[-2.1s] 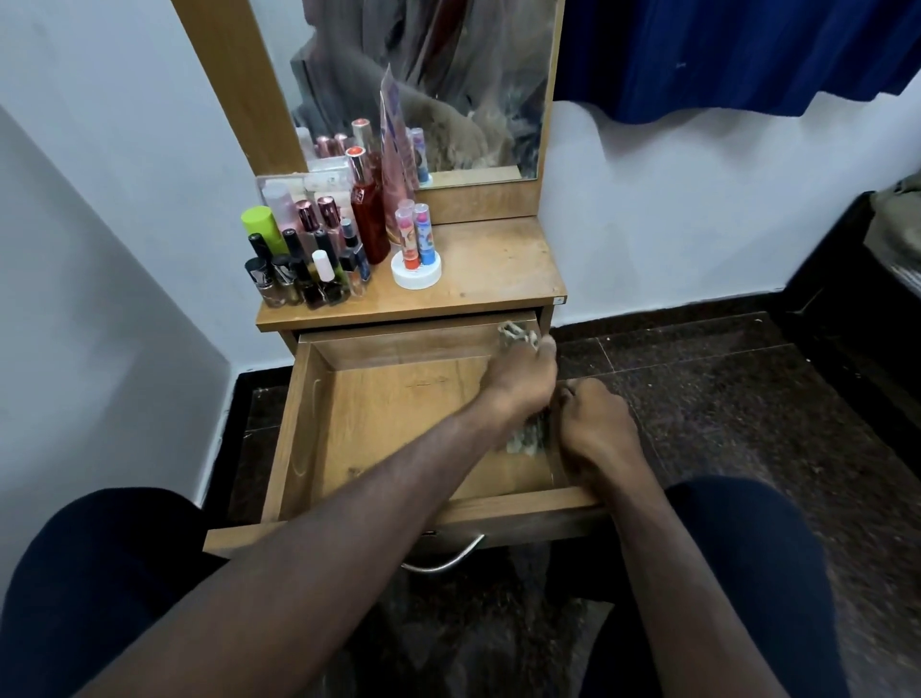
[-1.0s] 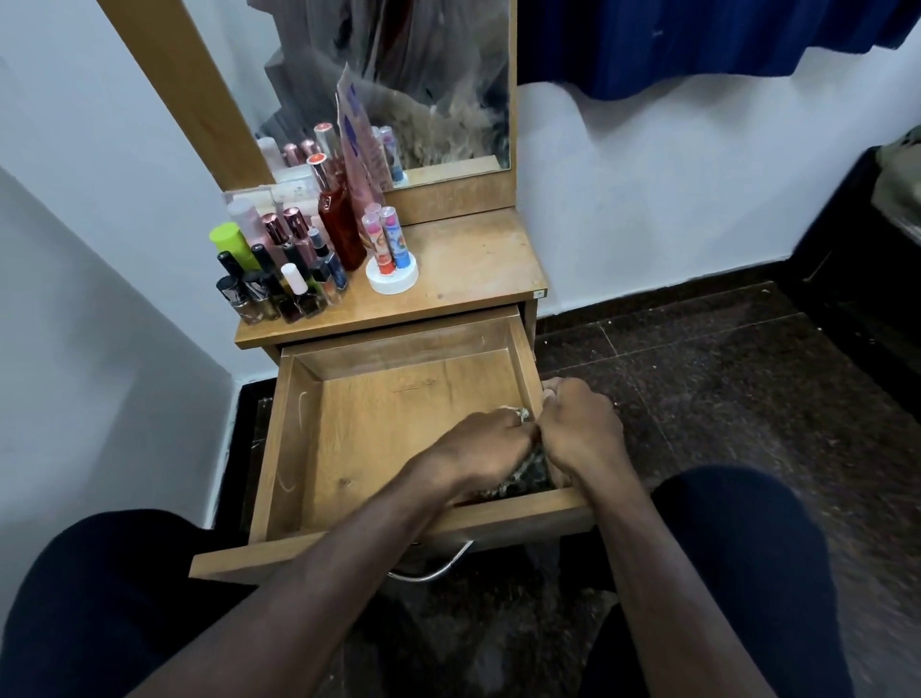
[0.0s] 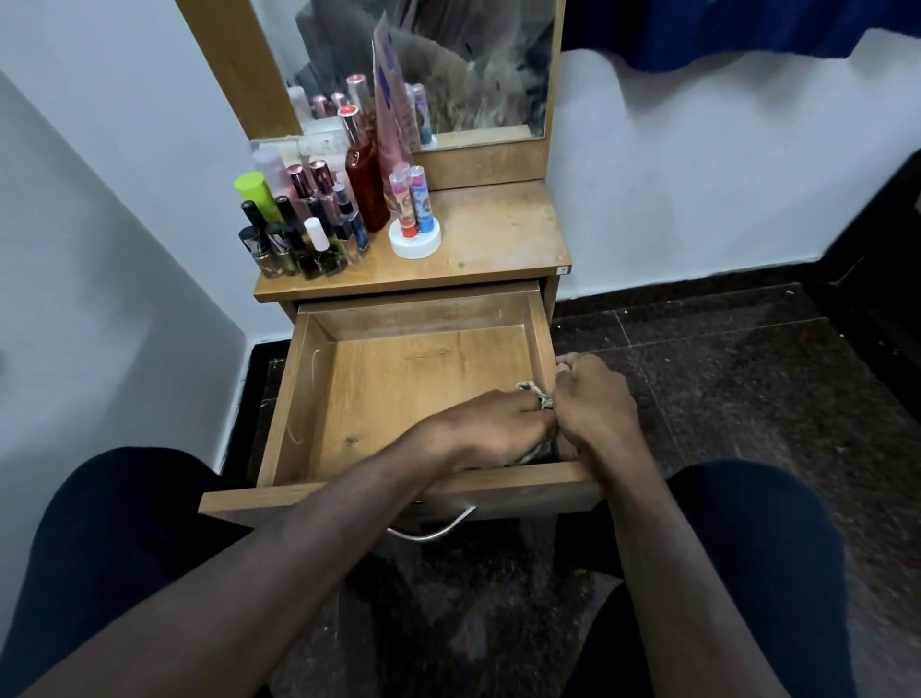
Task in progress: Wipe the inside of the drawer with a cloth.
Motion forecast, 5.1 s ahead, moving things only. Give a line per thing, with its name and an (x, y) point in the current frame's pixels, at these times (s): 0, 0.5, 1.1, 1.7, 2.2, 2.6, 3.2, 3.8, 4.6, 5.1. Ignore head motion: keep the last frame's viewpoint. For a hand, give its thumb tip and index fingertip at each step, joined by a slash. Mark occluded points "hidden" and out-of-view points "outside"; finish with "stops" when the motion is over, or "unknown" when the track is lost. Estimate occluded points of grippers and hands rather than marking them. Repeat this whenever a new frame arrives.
checked cloth: (538, 429) (515, 378) (521, 419) (528, 445) (513, 323) (524, 435) (506, 396) (513, 380) (519, 432) (441, 411)
left hand: (549, 414)/(545, 448) (525, 299)/(533, 336) (532, 338)/(546, 366) (537, 391)/(538, 424) (528, 330)/(528, 365) (546, 353)/(540, 390) (514, 311)/(509, 344) (519, 299)/(527, 333) (540, 418)/(520, 454) (445, 362)/(452, 359)
right hand: (568, 376)/(554, 369) (569, 382)/(556, 364) (567, 370)/(554, 367) (562, 374)/(551, 373) (561, 377)/(549, 376) (566, 374)/(555, 369) (563, 374)/(554, 372) (554, 375)/(548, 382) (554, 353)/(542, 371) (423, 394)/(428, 375)

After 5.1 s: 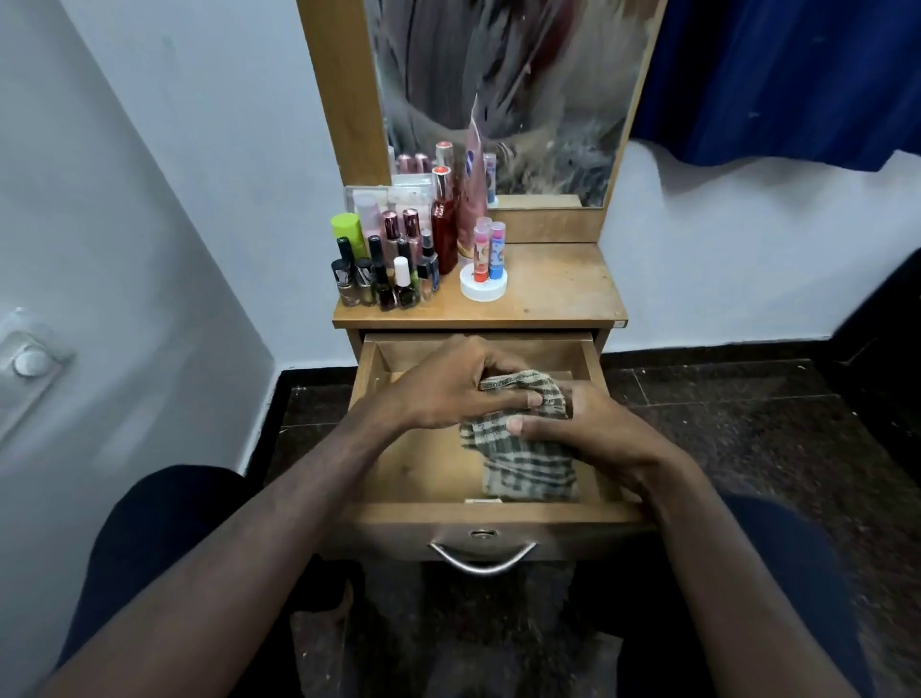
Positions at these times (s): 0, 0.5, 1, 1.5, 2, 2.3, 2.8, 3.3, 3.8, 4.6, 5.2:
checked cloth: (521, 443) (542, 454) (371, 474) (522, 479) (422, 438) (355, 438) (361, 427) (373, 409) (373, 359) (387, 490) (388, 478)
left hand: (528, 396)/(533, 394) (412, 351)/(425, 370) (395, 334)/(424, 370) (386, 328)/(415, 361) (349, 335)/(368, 337) (364, 344)/(368, 339) (361, 350)/(372, 345) stops
right hand: (510, 424)/(507, 408) (565, 475)/(549, 477) (355, 492)/(394, 500) (526, 485)/(549, 492) (428, 394)/(425, 414) (358, 455)/(349, 467) (356, 446)/(349, 453) (372, 411)/(355, 417) (370, 394)/(366, 386) (397, 484)/(372, 497) (402, 473)/(379, 470)

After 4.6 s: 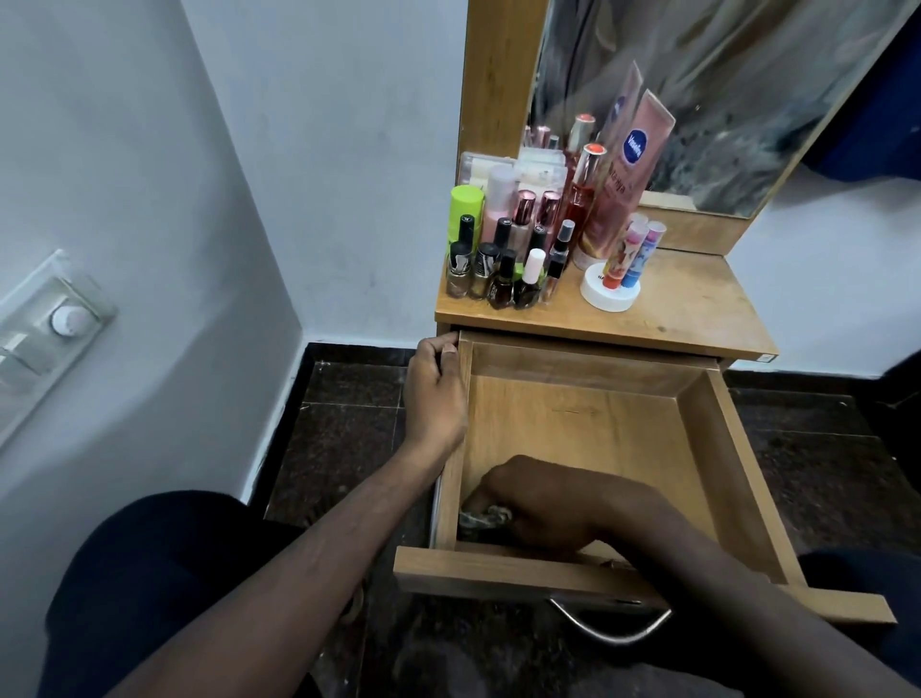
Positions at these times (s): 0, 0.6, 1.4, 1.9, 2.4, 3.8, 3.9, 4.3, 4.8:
checked cloth: (484, 521) (492, 510) (514, 481) (600, 540) (659, 540) (630, 452) (640, 432) (510, 391) (574, 388)
left hand: (442, 345)/(452, 337) (443, 346)/(454, 338) (456, 346)/(459, 338) (476, 359)/(460, 344) (481, 360)/(463, 339) (482, 371)/(473, 363) (474, 372)/(469, 359) (476, 375)/(463, 355) (479, 370)/(463, 348)
right hand: (497, 516)/(464, 526) (511, 506)/(478, 497) (523, 488)/(505, 501) (617, 536)/(628, 565) (672, 529)/(666, 535) (674, 443)/(675, 431) (672, 430)/(680, 406) (544, 370)/(551, 349) (584, 361)/(584, 351)

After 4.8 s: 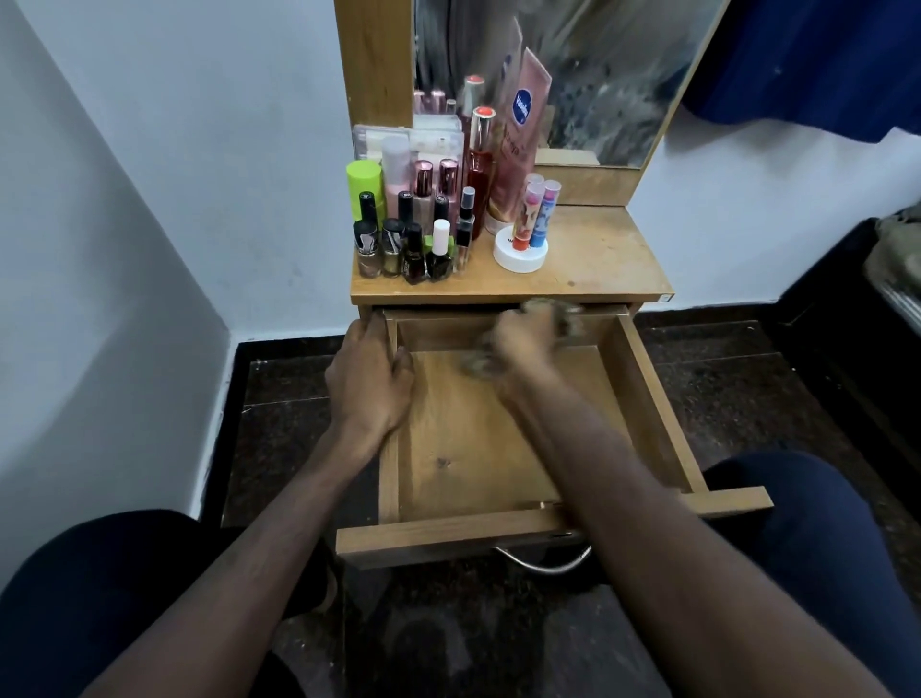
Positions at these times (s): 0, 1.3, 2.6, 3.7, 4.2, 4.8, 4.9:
checked cloth: (497, 348) (609, 315) (570, 370) (526, 362) (524, 370) (449, 371) (487, 373)
left hand: (403, 344)/(385, 324) (385, 330)/(385, 323) (415, 346)/(387, 332) (402, 346)/(381, 323) (395, 341)/(374, 326) (389, 327)/(380, 328) (387, 326)/(377, 327)
right hand: (502, 321)/(501, 312) (591, 347)/(583, 336) (588, 327)/(586, 349) (553, 338)/(556, 332) (552, 343)/(552, 348) (473, 345)/(483, 344) (517, 335)/(527, 340)

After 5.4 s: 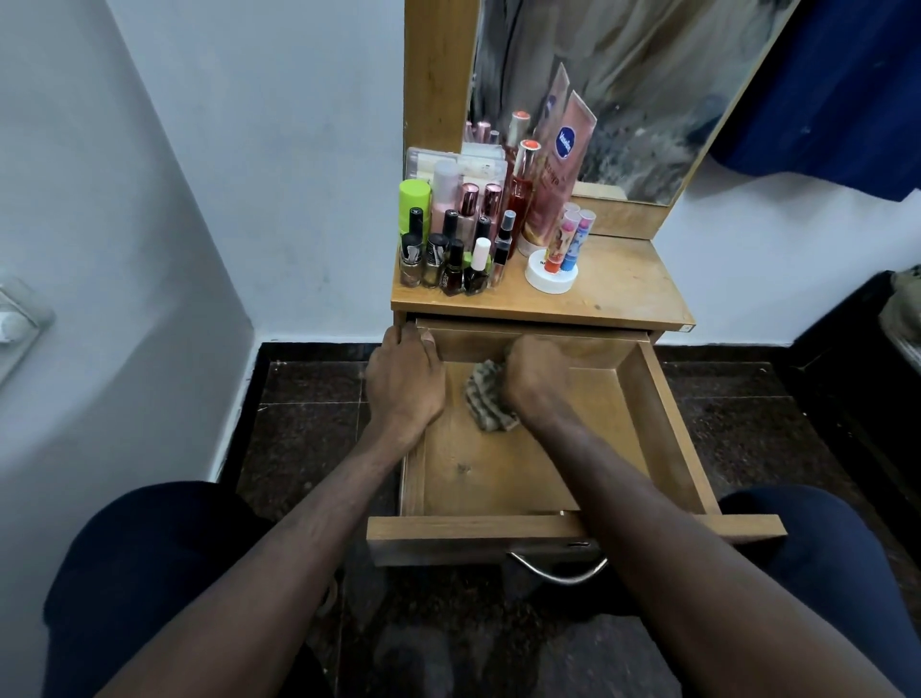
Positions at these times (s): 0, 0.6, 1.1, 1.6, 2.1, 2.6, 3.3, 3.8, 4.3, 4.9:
checked cloth: (489, 394) (446, 473) (509, 408) (410, 379) (503, 455) (449, 493) (641, 462) (629, 416) (619, 377) (650, 394)
left hand: (425, 331)/(414, 330) (406, 332)/(422, 349) (395, 331)/(424, 343) (370, 344)/(414, 342) (436, 331)/(427, 344) (442, 329)/(421, 328) (451, 341)/(419, 340) (442, 339)/(413, 340) (424, 338)/(410, 340) (411, 325)/(410, 332)
right hand: (511, 360)/(511, 368) (449, 453)/(444, 430) (547, 360)/(520, 378) (433, 415)/(403, 372) (531, 422)/(509, 436) (445, 496)/(464, 514) (614, 416)/(646, 433) unknown

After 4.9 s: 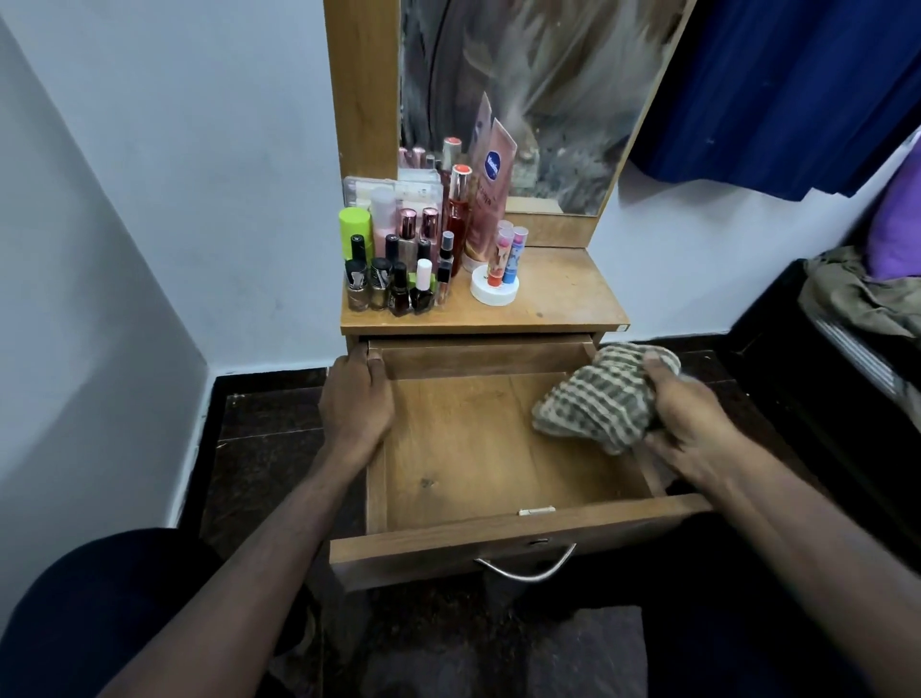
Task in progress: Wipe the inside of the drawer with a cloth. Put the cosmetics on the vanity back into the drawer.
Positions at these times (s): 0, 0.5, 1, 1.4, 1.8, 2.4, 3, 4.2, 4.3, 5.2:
checked cloth: (604, 396) (448, 364) (477, 409) (601, 375) (561, 317) (564, 280) (556, 294) stops
pink Vaseline lotion tube: (489, 191) (489, 191) (489, 191) (489, 191) (489, 191) (489, 191) (495, 194) (548, 417) (556, 425) (562, 393)
left hand: (372, 348)/(372, 355) (381, 359)/(379, 362) (403, 366)/(381, 367) (460, 380)/(453, 386) (461, 407)/(458, 411) (465, 404)/(460, 408) (461, 383)/(457, 388) (535, 421)/(526, 441) (547, 429)/(541, 444) (543, 416)/(560, 400)
right hand: (637, 357)/(618, 371) (423, 352)/(418, 354) (524, 381)/(493, 386) (629, 364)/(623, 342) (569, 223)/(564, 236) (532, 274)/(537, 253) (487, 181)/(509, 188) (555, 387)/(561, 380) (560, 401)/(569, 385) (562, 421)/(557, 402)

